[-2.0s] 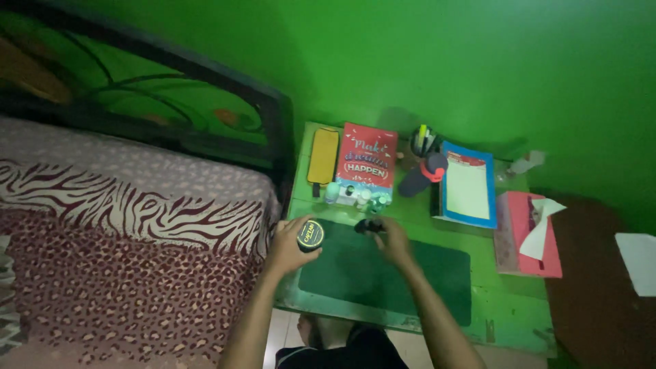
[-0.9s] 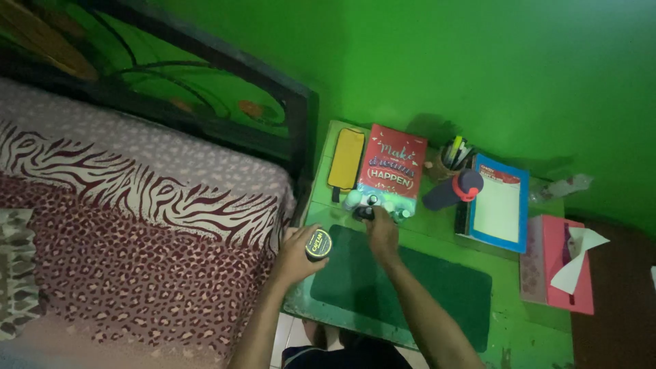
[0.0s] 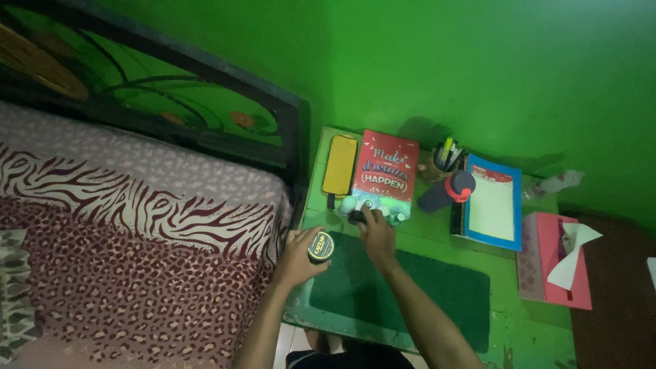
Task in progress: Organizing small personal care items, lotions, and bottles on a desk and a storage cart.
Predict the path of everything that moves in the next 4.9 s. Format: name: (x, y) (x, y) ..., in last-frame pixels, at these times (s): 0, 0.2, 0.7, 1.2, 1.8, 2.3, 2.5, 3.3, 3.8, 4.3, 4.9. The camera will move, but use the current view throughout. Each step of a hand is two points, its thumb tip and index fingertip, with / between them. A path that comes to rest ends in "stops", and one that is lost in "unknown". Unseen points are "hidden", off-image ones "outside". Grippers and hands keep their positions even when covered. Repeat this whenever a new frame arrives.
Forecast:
round black pomade jar: (321, 247) (322, 246) (331, 242) (360, 241) (409, 248) (433, 249) (442, 251) (457, 261) (459, 269) (452, 268) (445, 259)
left hand: (327, 264)/(321, 226) (328, 264)/(323, 227) (337, 259)/(324, 218) (362, 258)/(351, 217) (404, 268)/(403, 225) (429, 264)/(426, 222) (443, 267)/(435, 223) (450, 280)/(454, 236) (452, 285)/(452, 243) (447, 280)/(444, 234) (440, 275)/(439, 237)
right hand: (359, 224)/(364, 205) (360, 224)/(365, 205) (358, 233)/(366, 213) (355, 263)/(362, 223) (395, 264)/(420, 230) (424, 263)/(451, 231) (438, 273)/(460, 235) (454, 284)/(466, 242) (460, 299)/(455, 256) (459, 293)/(449, 255) (442, 283)/(451, 243)

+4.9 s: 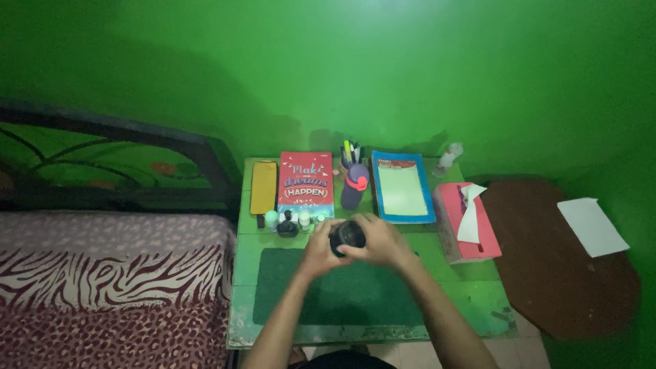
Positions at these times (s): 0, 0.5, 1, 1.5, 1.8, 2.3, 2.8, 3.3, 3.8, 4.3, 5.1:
round black pomade jar: (347, 238) (344, 236) (339, 242) (333, 247) (330, 252) (325, 251) (335, 237) (332, 222) (330, 218) (333, 218) (330, 245)
left hand: (352, 255)/(342, 221) (349, 256)/(339, 219) (350, 257)/(336, 223) (347, 260)/(335, 229) (340, 268)/(333, 236) (338, 269)/(329, 240) (321, 287)/(316, 254) (318, 291)/(314, 263) (318, 291)/(314, 265) (319, 279)/(314, 255) outside
right hand: (341, 257)/(346, 221) (338, 247)/(354, 217) (338, 261)/(339, 222) (331, 264)/(343, 233) (333, 269)/(343, 237) (324, 269)/(339, 239) (337, 252)/(352, 228) (331, 238)/(340, 216) (332, 237)/(334, 213) (334, 240)/(341, 213) outside

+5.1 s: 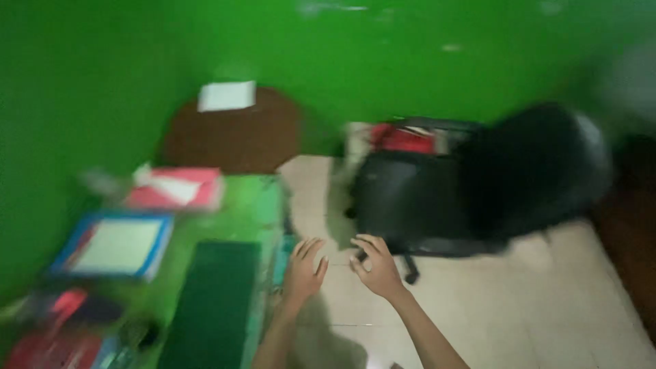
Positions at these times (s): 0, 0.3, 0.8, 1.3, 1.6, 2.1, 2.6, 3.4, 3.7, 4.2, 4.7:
left hand: (326, 258)/(322, 241) (452, 276)/(458, 259) outside outside outside outside outside outside outside outside outside
right hand: (353, 259)/(354, 241) (484, 296)/(492, 282) outside outside outside outside outside outside outside outside outside

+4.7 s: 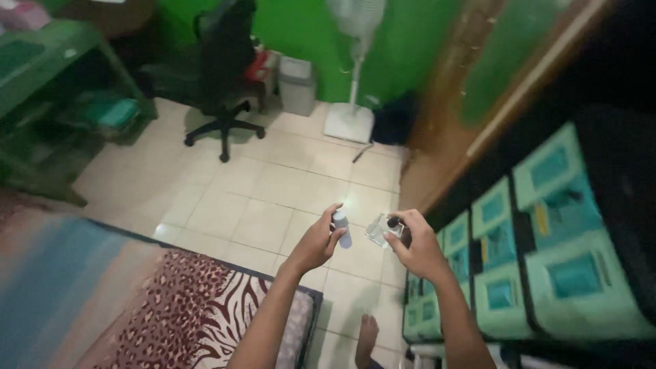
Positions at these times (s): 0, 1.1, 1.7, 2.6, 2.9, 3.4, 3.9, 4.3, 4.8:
clear square glass perfume bottle: (383, 230) (251, 78) (127, 52) outside outside outside outside stops
small lilac bottle with white cap: (341, 229) (223, 85) (96, 64) outside outside outside outside stops
left hand: (343, 230)/(339, 204) (227, 96)/(218, 85) (106, 77)/(95, 73) outside outside outside outside stops
right hand: (388, 235)/(391, 218) (257, 85)/(253, 76) (136, 57)/(128, 52) outside outside outside outside stops

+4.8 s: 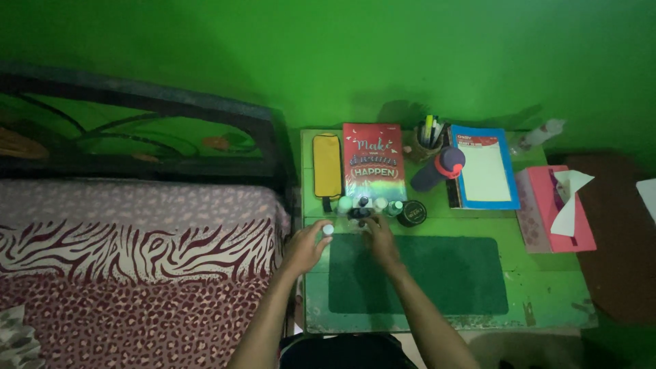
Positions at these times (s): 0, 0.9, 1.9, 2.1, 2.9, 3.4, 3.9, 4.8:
round black pomade jar: (412, 213) (412, 213) (409, 213) (408, 213) (399, 208) (400, 210) (406, 214) (399, 217)
small lilac bottle with white cap: (328, 231) (342, 222) stops
left hand: (331, 238)/(329, 222) (342, 228)/(340, 217) (342, 227)/(332, 214) (340, 232)/(328, 214) (336, 236)/(318, 214) (334, 239)/(317, 218) (336, 243)/(319, 221) (328, 249)/(314, 226)
right hand: (364, 234)/(362, 222) (391, 252)/(400, 236) (403, 226)/(422, 200) (400, 225)/(416, 200) (392, 213)/(391, 200) (391, 217)/(392, 200) (400, 222)/(411, 200) (393, 227)/(405, 204)

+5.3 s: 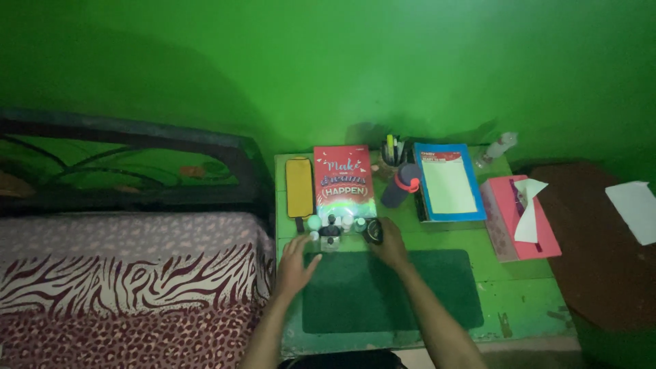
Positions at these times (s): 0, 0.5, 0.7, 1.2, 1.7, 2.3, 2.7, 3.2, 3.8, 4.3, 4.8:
left hand: (319, 256)/(310, 237) (333, 259)/(325, 239) (335, 264)/(328, 245) (354, 265)/(351, 246) (381, 304)/(384, 288) outside outside unknown
right hand: (370, 243)/(378, 218) (373, 242)/(378, 217) (373, 243)/(380, 216) (394, 263)/(398, 258) (410, 322)/(414, 320) outside outside unknown

